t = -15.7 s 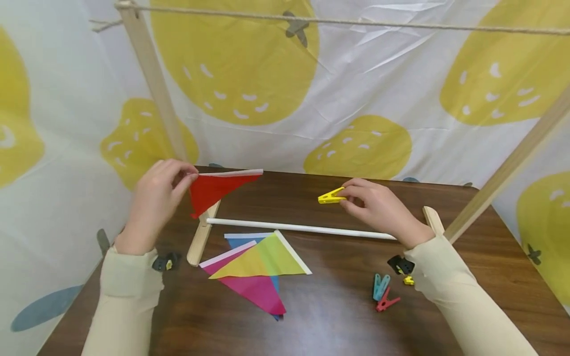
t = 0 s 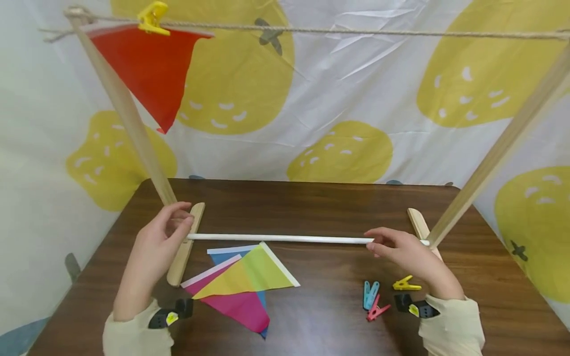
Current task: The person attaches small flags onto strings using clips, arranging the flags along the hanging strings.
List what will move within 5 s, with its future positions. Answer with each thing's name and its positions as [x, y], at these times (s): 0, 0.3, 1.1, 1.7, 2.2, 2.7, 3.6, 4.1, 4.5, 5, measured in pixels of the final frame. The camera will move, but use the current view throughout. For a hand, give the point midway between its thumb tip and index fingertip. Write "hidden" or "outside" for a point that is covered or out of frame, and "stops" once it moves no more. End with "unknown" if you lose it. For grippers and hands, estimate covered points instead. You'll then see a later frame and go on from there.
yellow clothespin: [406, 285] [406, 285] [406, 285] [406, 285] [406, 285] [402, 286] [391, 273] [386, 271] stops
yellow-green triangular flag: [252, 274] [252, 274] [252, 274] [252, 274] [264, 276] [266, 277] [261, 284] [262, 277] [263, 273] [260, 270]
left hand: [201, 209] [211, 216] [248, 241] [261, 242] [268, 255] [267, 263] [264, 262] [265, 256] [266, 252] [265, 247]
right hand: [364, 237] [357, 252] [362, 269] [366, 265] [397, 258] [391, 262] [388, 259] [382, 263] [386, 260] [385, 265]

